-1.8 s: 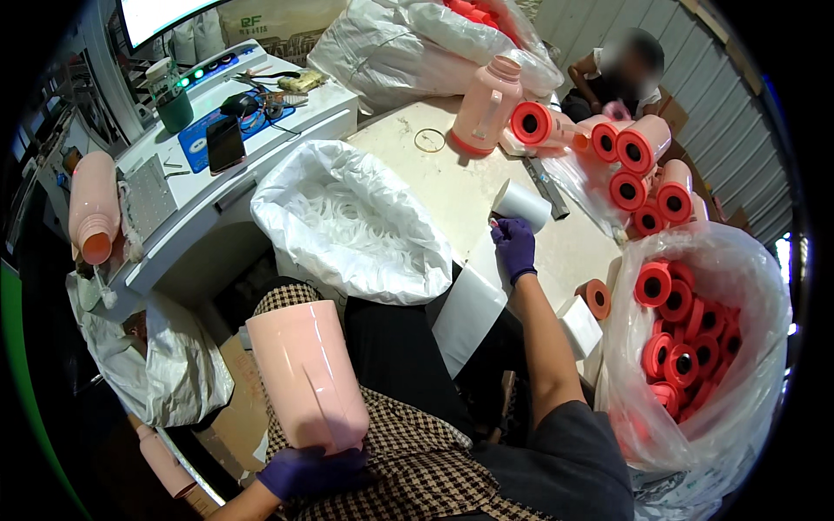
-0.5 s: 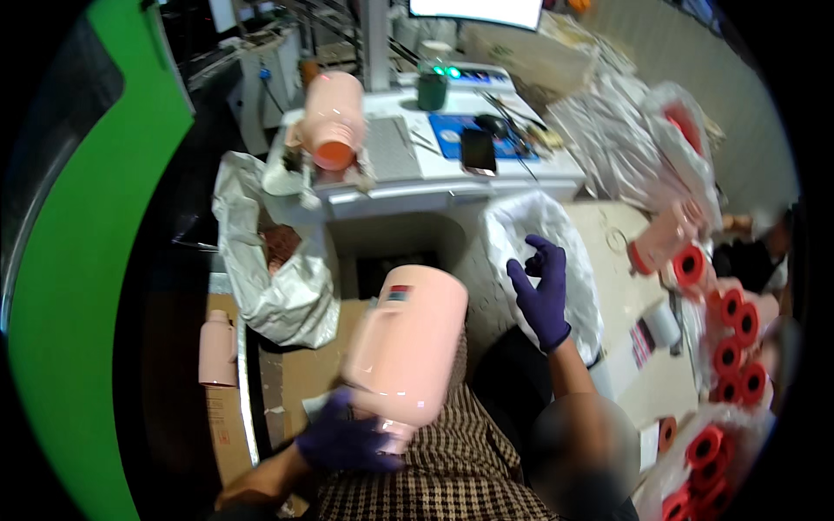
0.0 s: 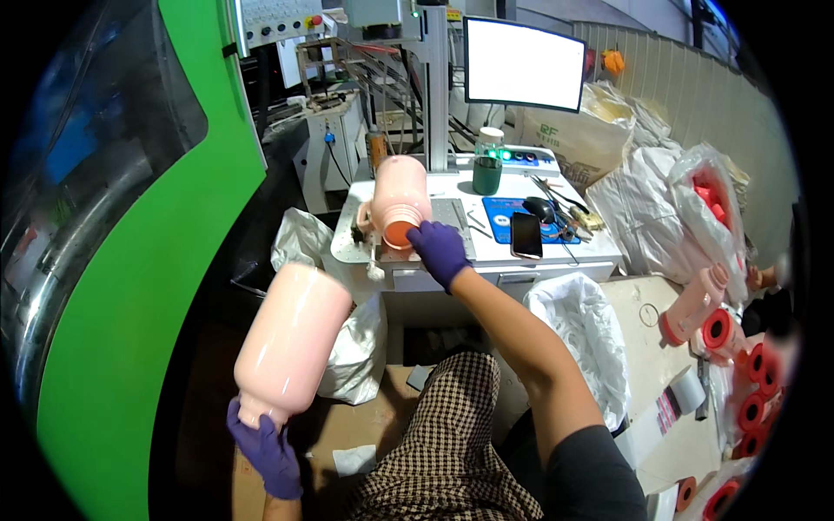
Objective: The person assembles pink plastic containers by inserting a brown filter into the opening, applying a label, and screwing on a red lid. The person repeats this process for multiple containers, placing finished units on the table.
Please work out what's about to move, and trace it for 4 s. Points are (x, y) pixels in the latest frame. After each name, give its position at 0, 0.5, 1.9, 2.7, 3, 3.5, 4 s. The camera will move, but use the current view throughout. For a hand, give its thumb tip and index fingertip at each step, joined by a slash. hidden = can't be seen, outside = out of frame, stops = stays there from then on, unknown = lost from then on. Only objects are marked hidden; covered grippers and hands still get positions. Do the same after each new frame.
pink plastic jug with handle: (291, 344) (400, 200) stops
pink plastic jug with handle: (400, 199) (587, 407) (496, 399) (543, 450) (546, 420) (549, 427) (550, 433)
red screw lid: hidden hidden hidden (632, 440) (604, 412) (610, 422) (592, 456)
left hand: (263, 417)/(239, 396) (423, 244)/(406, 223) (447, 371)/(451, 353) (467, 428)/(469, 412) (448, 412)/(456, 401) (455, 420)/(456, 407) (448, 392)/(454, 386)
right hand: (420, 247)/(416, 241) (622, 459)/(630, 445) unknown

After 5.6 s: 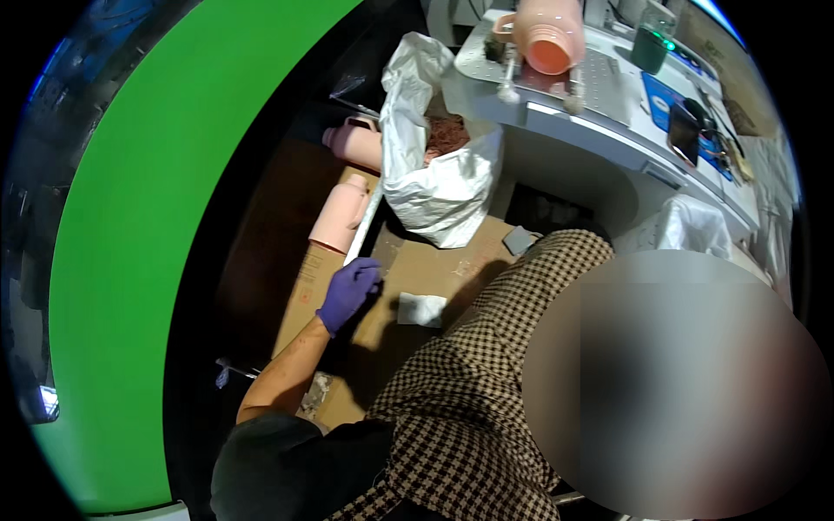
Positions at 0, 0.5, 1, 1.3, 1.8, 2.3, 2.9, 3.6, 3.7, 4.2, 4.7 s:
pink plastic jug with handle: (340, 215) (330, 216) (394, 316) (473, 335) (489, 317) (463, 296) (350, 86) (485, 289) (497, 292) (491, 264) (430, 147)
translucent white gasket ring: hidden hidden hidden hidden hidden hidden (661, 326) (664, 301) (597, 326) (573, 316) (547, 306)
left hand: (376, 272)/(379, 266) (330, 232)/(325, 237) (357, 301)/(361, 277) (436, 289)/(445, 288) (484, 370)/(487, 281) (508, 369)/(531, 345) (349, 106)/(294, 76) (479, 321)/(482, 270) (493, 327)/(496, 273) (529, 339)/(547, 323) (448, 181)/(427, 132)

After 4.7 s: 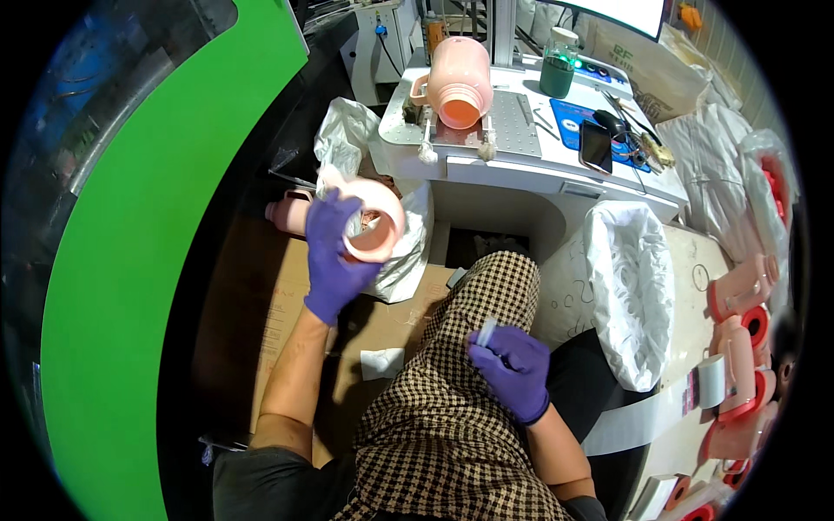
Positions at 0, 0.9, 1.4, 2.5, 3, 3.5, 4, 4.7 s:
pink plastic jug with handle: (459, 81) (459, 81) (459, 81) (459, 81) (459, 81) (471, 84) (560, 376) (556, 356)
pink plastic jug with handle: (366, 218) (441, 318) (490, 306) (515, 360) (507, 340) (329, 266) (454, 92) (477, 85)
small barcode label: hidden hidden hidden (574, 343) (537, 296) hidden hidden hidden
left hand: (386, 243)/(362, 206) (477, 357)/(486, 322) (455, 390)/(477, 376) (463, 389)/(485, 424) (447, 415)/(467, 412) (282, 331)/(251, 307) (466, 146)/(441, 118) (547, 257)/(556, 193)
right hand: (469, 357)/(471, 332) (473, 372)/(467, 357) (592, 407)/(603, 393) (593, 339)/(591, 340) (580, 296)/(619, 263) (481, 136)/(479, 129) (617, 412)/(624, 399) (543, 414)/(560, 392)

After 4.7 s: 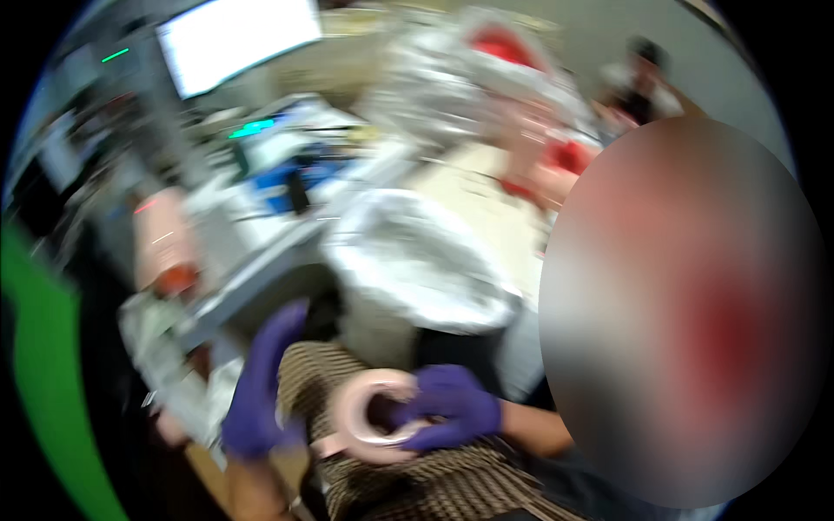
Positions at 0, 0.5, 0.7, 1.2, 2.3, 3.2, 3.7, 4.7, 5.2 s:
pink plastic jug with handle: (373, 414) (376, 396) (392, 390) (417, 392) (427, 394) (486, 396) (694, 295) hidden hidden
red screw lid: hidden (719, 389) (716, 400) (733, 351) (508, 343) (560, 377) (666, 359) hidden hidden
left hand: (322, 338)/(297, 282) (307, 384)/(299, 352) (323, 385)/(322, 366) (339, 406)/(331, 383) (359, 430)/(343, 411) (377, 396)/(403, 390) (419, 409)/(426, 383) (213, 406)/(205, 397) (177, 385)/(171, 385)
right hand: (428, 444)/(425, 420) (672, 340)/(680, 327) (701, 370)/(701, 375) (729, 353)/(730, 349) (512, 366)/(506, 330) (557, 417)/(563, 368) (660, 351)/(683, 339) (515, 350)/(497, 338) (489, 377)/(465, 362)

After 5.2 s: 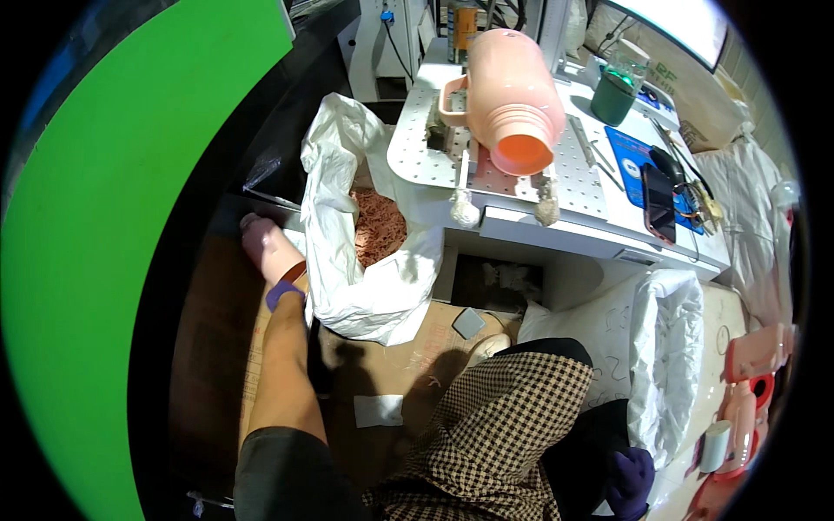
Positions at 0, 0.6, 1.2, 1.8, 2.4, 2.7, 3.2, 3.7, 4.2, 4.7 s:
pink plastic jug with handle: (272, 250) (249, 307) (318, 374) (528, 471) (472, 477) (484, 467) (479, 471) (437, 505) (472, 470) (474, 470)
pink plastic scrap: hidden hidden hidden (565, 442) (560, 478) (557, 492) (551, 517) (342, 263) hidden hidden
left hand: (269, 231)/(261, 227) (254, 330)/(248, 335) (232, 417)/(242, 391) (411, 418)/(388, 372) (510, 498)/(524, 464) (516, 489)/(529, 458) (485, 462)/(474, 438) (447, 493)/(429, 471) (460, 462)/(449, 440) (464, 466)/(457, 439)
right hand: (613, 469)/(615, 448) (578, 476)/(581, 462) (559, 486)/(582, 458) (524, 474)/(573, 423) (475, 489)/(490, 467) (477, 496)/(494, 474) (554, 520)/(542, 513) (404, 357)/(402, 307) (643, 366)/(647, 356) (664, 361)/(671, 343)

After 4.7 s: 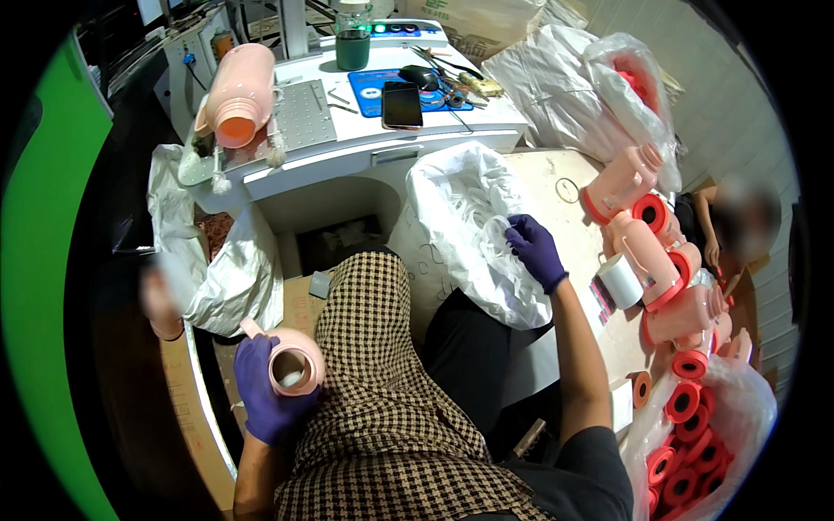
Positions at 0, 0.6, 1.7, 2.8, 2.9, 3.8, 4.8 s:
pink plastic jug with handle: (291, 362) (289, 359) (279, 348) (338, 333) (338, 339) (368, 340) (256, 323)
translucent white gasket ring: (499, 232) (354, 345) hidden hidden hidden hidden hidden
left hand: (313, 377)/(275, 343) (318, 374)/(277, 336) (340, 373)/(303, 321) (313, 382)/(373, 410) (314, 384)/(375, 408) (347, 393)/(383, 410) (243, 403)/(209, 383)
right hand: (503, 238)/(505, 221) (355, 371)/(354, 357) (346, 385)/(317, 370) (543, 425)/(531, 414) (572, 330)/(575, 318) (530, 308)/(529, 305) (380, 199)/(373, 159)

